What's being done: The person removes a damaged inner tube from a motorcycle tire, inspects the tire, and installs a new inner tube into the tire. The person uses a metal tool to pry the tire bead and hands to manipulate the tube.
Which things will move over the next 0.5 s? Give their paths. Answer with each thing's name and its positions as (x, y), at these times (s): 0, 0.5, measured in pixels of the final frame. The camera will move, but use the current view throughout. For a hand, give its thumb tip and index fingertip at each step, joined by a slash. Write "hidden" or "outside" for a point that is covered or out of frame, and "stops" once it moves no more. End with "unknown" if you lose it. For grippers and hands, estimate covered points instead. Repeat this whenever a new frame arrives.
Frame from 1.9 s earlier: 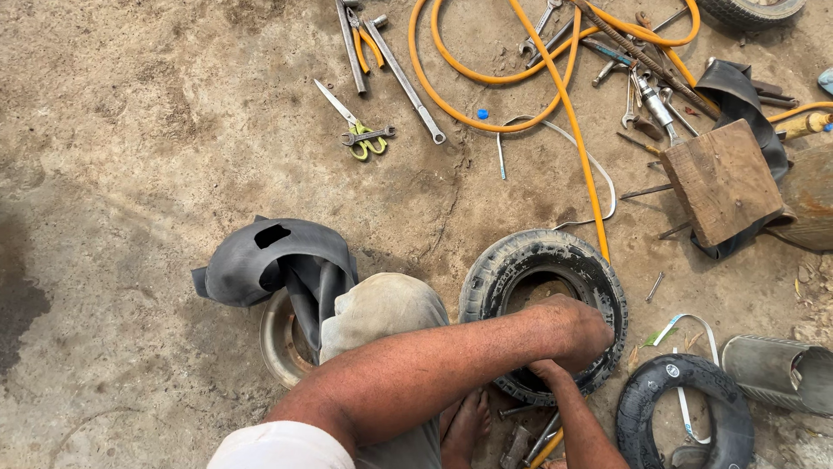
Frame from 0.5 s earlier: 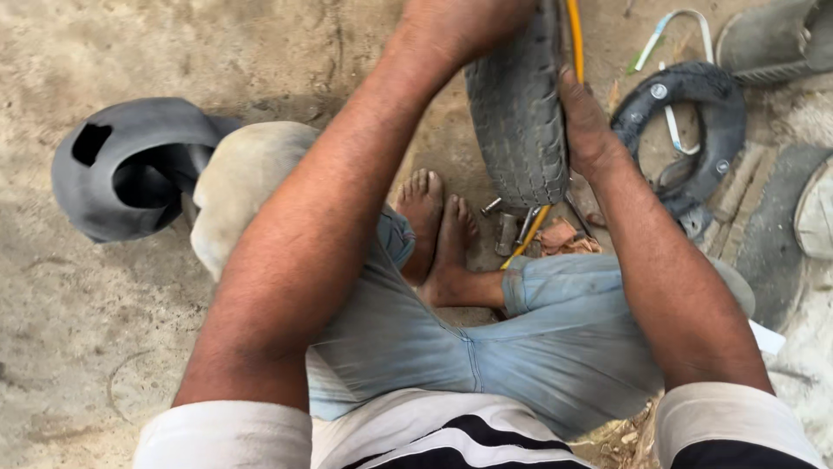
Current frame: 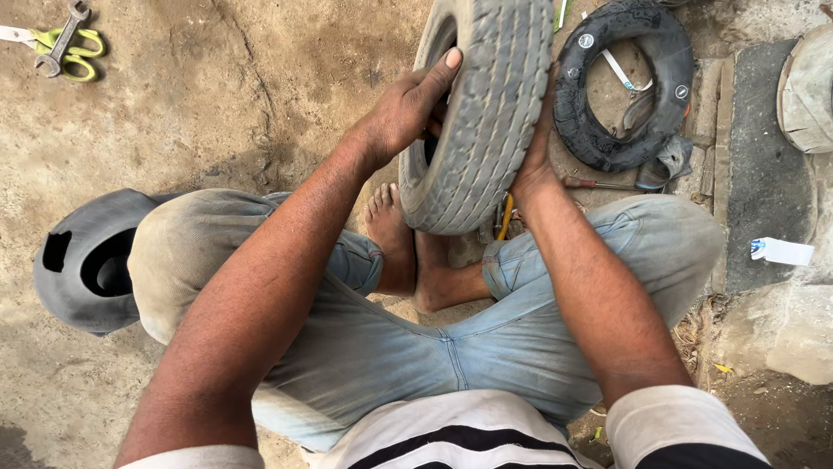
left hand: (450, 59)/(454, 96) (415, 30)/(448, 53)
right hand: (560, 73)/(484, 60) (528, 74)/(456, 68)

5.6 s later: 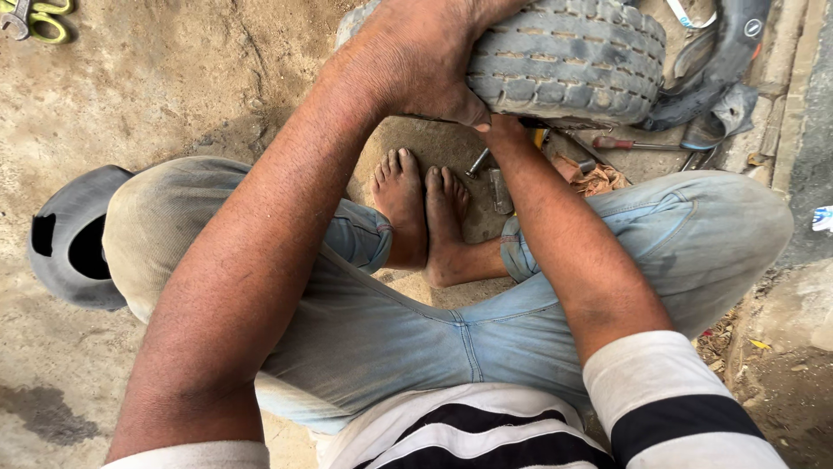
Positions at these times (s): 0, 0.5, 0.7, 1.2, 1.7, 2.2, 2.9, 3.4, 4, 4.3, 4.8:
small treaded tire: (534, 63) (533, 50) (506, 49) (429, 68) (420, 99) (458, 146) stops
gray cut-open inner tube with a hole: (75, 237) (75, 237) (75, 237) (75, 237) (75, 237) (75, 237) outside outside (553, 35) (636, 48) (665, 60)
right hand: (448, 62)/(456, 43) (421, 122)/(447, 91) (409, 119)/(448, 115) (422, 128)/(435, 118) (421, 139)/(430, 115) (537, 168)/(558, 160) (580, 121)/(594, 110) (558, 102)/(571, 75) (583, 106)/(605, 63) (659, 74)/(684, 67) (735, 71)/(761, 61)

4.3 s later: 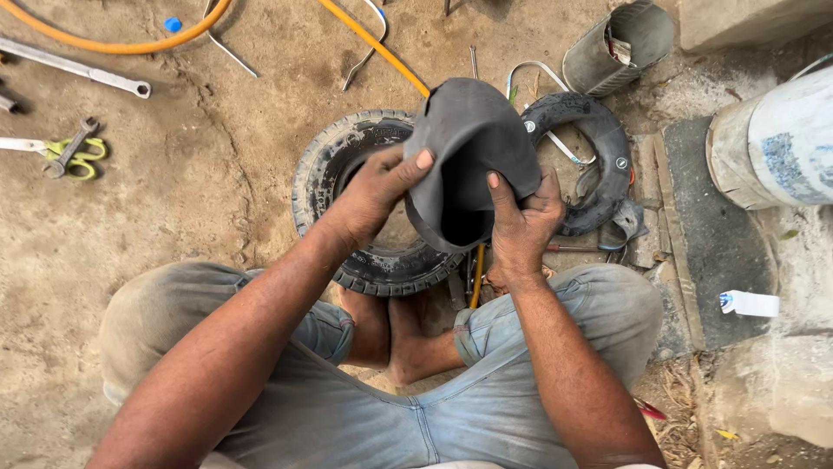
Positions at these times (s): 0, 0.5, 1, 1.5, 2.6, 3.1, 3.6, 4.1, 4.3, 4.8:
gray cut-open inner tube with a hole: (471, 163) (484, 168) (456, 186) (455, 175) (429, 188) (444, 195) (474, 192) (459, 185) (452, 193) (423, 179)
left hand: (426, 159)/(438, 152) (463, 187)/(442, 136) (437, 168)/(441, 167) (377, 107)/(418, 128) (413, 123)/(430, 148) (403, 103)/(430, 119) (441, 156)/(452, 156) (408, 121)/(431, 141) (402, 117)/(428, 135) (373, 109)/(407, 81)
right hand: (494, 178)/(510, 174) (532, 175)/(548, 170) (516, 182)/(509, 168) (550, 182)/(529, 158) (450, 206)/(465, 166) (524, 187)/(500, 161) (572, 169)/(537, 138) (542, 187)/(495, 146) (508, 203)/(487, 165) (483, 214)/(464, 181)

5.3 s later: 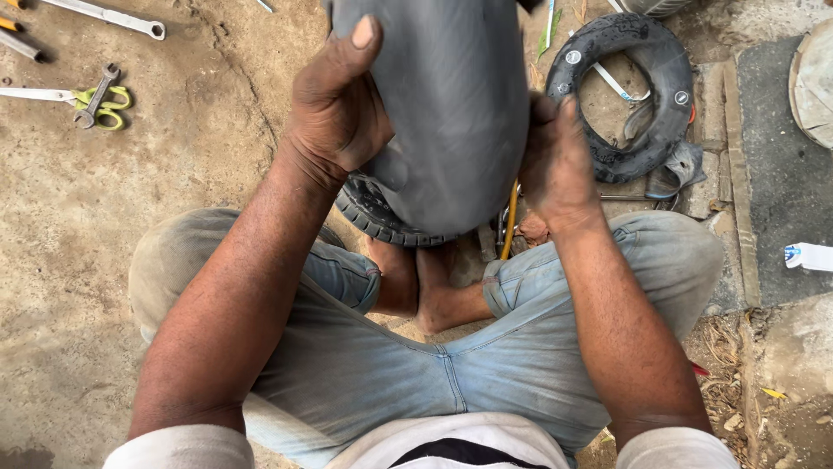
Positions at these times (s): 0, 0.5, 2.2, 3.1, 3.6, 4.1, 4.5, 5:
gray cut-open inner tube with a hole: (442, 111) (391, 78) (385, 121) (389, 125) (392, 128) (410, 158) (413, 181) (420, 182)
black inner tube with blue stripe: (620, 98) (620, 98) (620, 98) (620, 98) (569, 29) (539, 44) (275, 266) outside
left hand: (362, 39)/(423, 12) (327, 12)/(329, 53) (313, 12)/(349, 10) (413, 140)/(423, 132) (421, 200)/(427, 193) (435, 202)/(422, 187) (399, 165)/(401, 160) (400, 131)/(400, 107)
right hand: (577, 103)/(519, 91) (613, 74)/(569, 83) (549, 82)/(536, 89) (573, 57)/(590, 59) (591, 92)/(610, 80) (752, 67)/(737, 39) (567, 132)/(559, 142) (444, 120)/(454, 117)

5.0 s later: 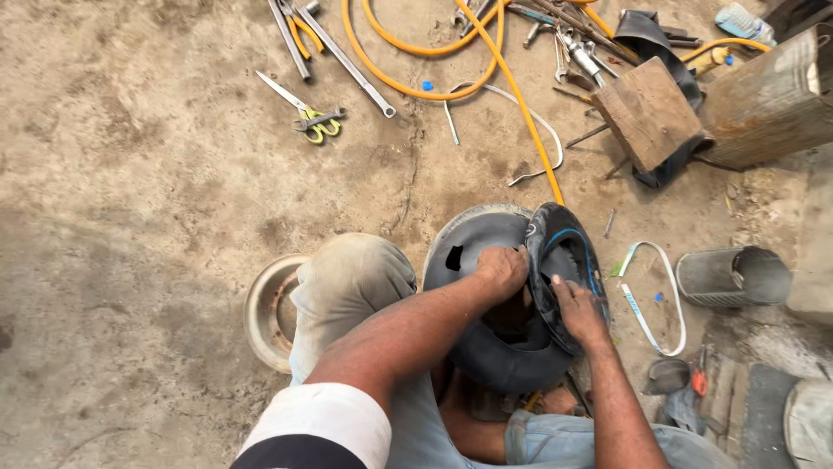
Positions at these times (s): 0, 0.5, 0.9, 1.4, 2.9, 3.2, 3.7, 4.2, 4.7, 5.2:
gray cut-open inner tube with a hole: (501, 306) (485, 302) (486, 302) (460, 301) (488, 286) (498, 288) (498, 282) (498, 301) (495, 302) (483, 312)
black inner tube with blue stripe: (566, 276) (548, 284) (599, 289) (532, 264) (576, 261) (563, 263) (561, 264) (556, 279) (539, 280) (522, 302)
left hand: (513, 264)/(519, 250) (491, 262)/(491, 247) (490, 257)/(503, 234) (479, 243)/(483, 225) (496, 205)/(502, 205) (488, 239)/(505, 221) (488, 232)/(509, 219) (502, 232)/(503, 219) (495, 234)/(491, 222) (483, 252)/(481, 242)
right hand: (555, 277)/(553, 280) (530, 290)/(545, 293) (646, 282)/(627, 309) (526, 274)/(525, 269) (514, 324)/(514, 308) (501, 315)/(508, 301) (748, 264)/(733, 259) (490, 283)/(489, 289) (488, 306)/(489, 293) (456, 319)/(451, 310)

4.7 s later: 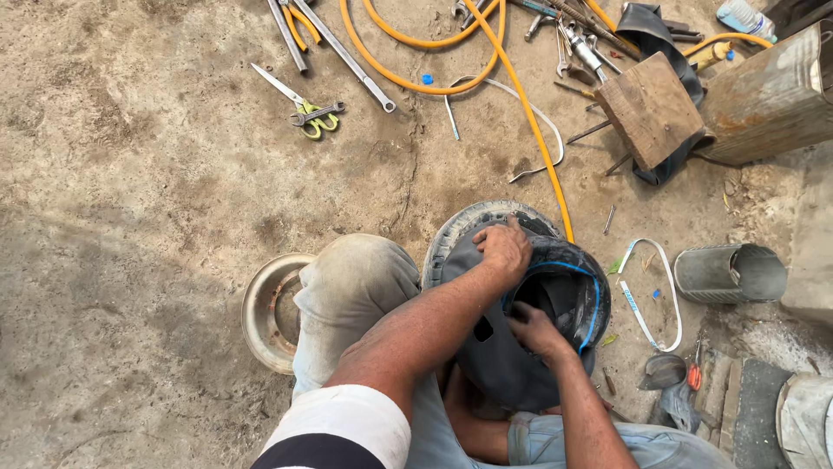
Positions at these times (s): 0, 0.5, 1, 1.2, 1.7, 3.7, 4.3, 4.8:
gray cut-open inner tube with a hole: (514, 319) (502, 329) (512, 317) (521, 316) (510, 319) (623, 313) (544, 288) (545, 290)
black inner tube with blue stripe: (560, 297) (543, 320) (552, 292) (555, 303) (554, 321) (674, 318) (575, 291) (579, 291)
left hand: (513, 250)/(509, 237) (500, 267)/(498, 257) (493, 263)/(504, 248) (498, 257)/(511, 237) (539, 261)/(539, 257) unknown
right hand: (506, 323)/(507, 309) (474, 338)/(469, 327) (498, 307)/(501, 309) (484, 308)/(476, 308) (479, 298)/(480, 286) (602, 293)/(595, 299) (490, 290)/(495, 308) (491, 292)/(490, 310)

